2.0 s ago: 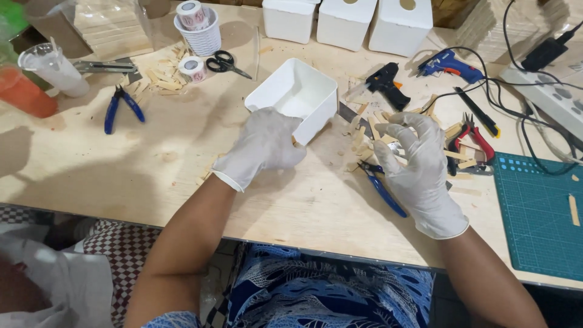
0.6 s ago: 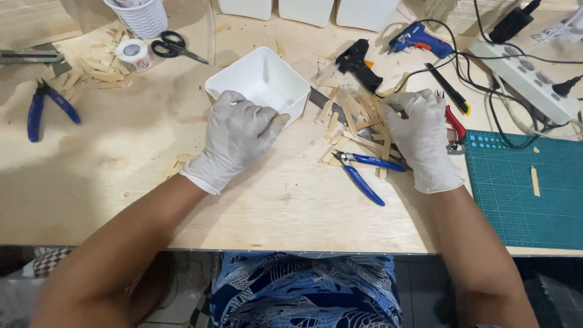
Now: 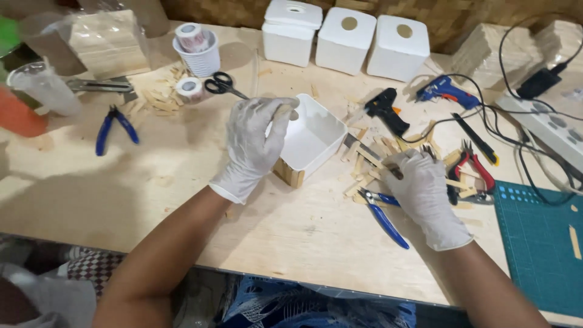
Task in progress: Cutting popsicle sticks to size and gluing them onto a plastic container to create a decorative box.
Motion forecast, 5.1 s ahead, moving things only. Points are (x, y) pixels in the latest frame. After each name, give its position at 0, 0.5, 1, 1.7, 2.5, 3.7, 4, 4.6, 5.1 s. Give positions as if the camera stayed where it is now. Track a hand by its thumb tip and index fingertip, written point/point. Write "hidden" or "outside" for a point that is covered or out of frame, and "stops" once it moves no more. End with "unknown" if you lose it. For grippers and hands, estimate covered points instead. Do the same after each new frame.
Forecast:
white plastic container with stick cladding: (308, 138) (308, 138) (308, 138) (311, 126) (346, 149) (342, 150) (340, 149) stops
wooden popsicle stick: hidden hidden (390, 159) (390, 140) (348, 188) (338, 191) (337, 190) (337, 191) (344, 185)
left hand: (291, 108)/(298, 110) (266, 109)/(272, 101) (318, 169)/(311, 156) (318, 171)/(309, 163) (349, 205)/(338, 181) (325, 179)/(332, 192) (320, 177)/(339, 183) (337, 187)/(339, 190) (324, 180)/(336, 178)
right hand: (381, 176)/(389, 167) (409, 153)/(411, 149) (383, 162)/(384, 144) (397, 149)/(383, 139) (355, 191)/(367, 186) (356, 191)/(361, 186) (355, 190)/(360, 186) (348, 189)/(354, 186) (369, 176)/(366, 176)

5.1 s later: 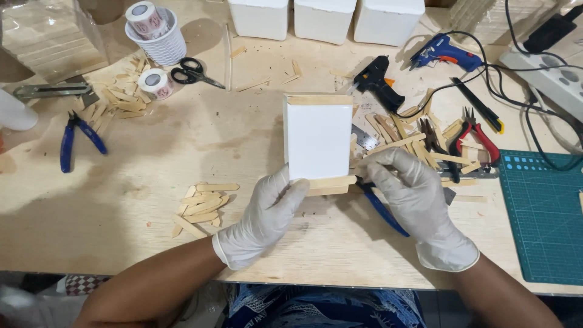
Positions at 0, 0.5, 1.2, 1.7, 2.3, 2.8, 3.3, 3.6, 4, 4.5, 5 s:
white plastic container with stick cladding: (318, 142) (321, 142) (325, 143) (328, 142) stops
wooden popsicle stick: (330, 182) (328, 184) (328, 187) (327, 185) (326, 192) (324, 194) stops
left hand: (307, 180)/(321, 175) (305, 181)/(317, 185) (303, 181)/(327, 160) (302, 179)/(320, 162) (303, 183)/(321, 177) (304, 181)/(329, 170) (302, 185)/(323, 174) (305, 185)/(330, 172) (302, 189)/(324, 178) (299, 188)/(321, 176) (302, 187)/(322, 166)
right hand: (358, 167)/(354, 168) (346, 179)/(351, 173) (351, 180)/(352, 181) (346, 185)/(348, 186) (348, 192)/(353, 194) (344, 193)/(350, 196) (343, 197)/(349, 197) (344, 197)/(350, 196) (345, 196)/(353, 195) (342, 192)/(351, 196) (340, 194)/(349, 197)

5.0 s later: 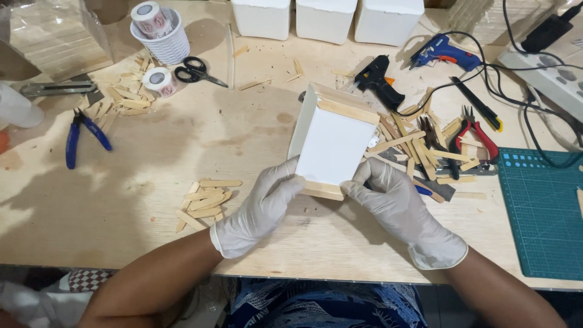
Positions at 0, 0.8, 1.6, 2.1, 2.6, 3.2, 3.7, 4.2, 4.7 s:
white plastic container with stick cladding: (332, 140) (276, 135) (269, 129) stops
wooden popsicle stick: (323, 189) (400, 125) (352, 140) (340, 145) (353, 150) (352, 146) (346, 150) (360, 167) (357, 162)
black hot glue gun: (376, 79) (376, 79) (376, 79) (372, 74) (399, 72) (438, 91) (408, 117) (395, 130) (393, 128)
left hand: (304, 180)/(325, 160) (298, 162)/(292, 152) (362, 157)/(361, 153) (334, 170)/(343, 171) (347, 174)/(355, 175) (346, 170)/(357, 168) (348, 164)/(353, 170) (360, 176)/(364, 180) (361, 171)/(364, 175)
right hand: (342, 187)/(350, 191) (414, 138)/(422, 141) (351, 173)/(369, 167) (375, 93)/(397, 78) (399, 96)/(413, 83) (404, 132)/(424, 95) (392, 143)/(415, 113) (394, 154)/(409, 122) (389, 156)/(406, 120)

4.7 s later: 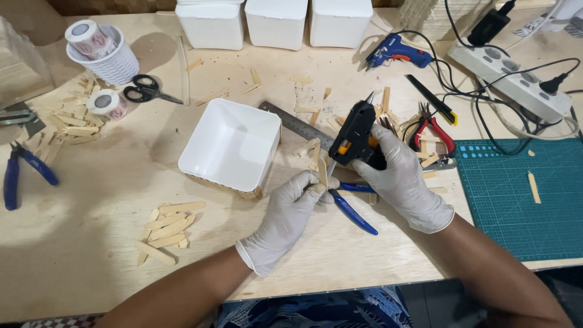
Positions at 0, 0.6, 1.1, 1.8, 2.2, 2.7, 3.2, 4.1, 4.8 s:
wooden popsicle stick: (322, 174) (316, 155) (317, 161) stops
black hot glue gun: (356, 135) (378, 135) (365, 158) (366, 156) (366, 155) (367, 154) (365, 154) (360, 164) (359, 153)
left hand: (327, 183)/(330, 187) (314, 181)/(315, 176) (318, 185)/(317, 186) (323, 188)/(319, 187) stops
right hand: (355, 162)/(368, 126) (379, 165)/(384, 128) (389, 173)/(366, 166) (389, 170)/(370, 171) (387, 167)/(370, 172) (382, 162)/(385, 185) (381, 164)/(383, 185) (374, 175)/(363, 167) (370, 164)/(368, 148)

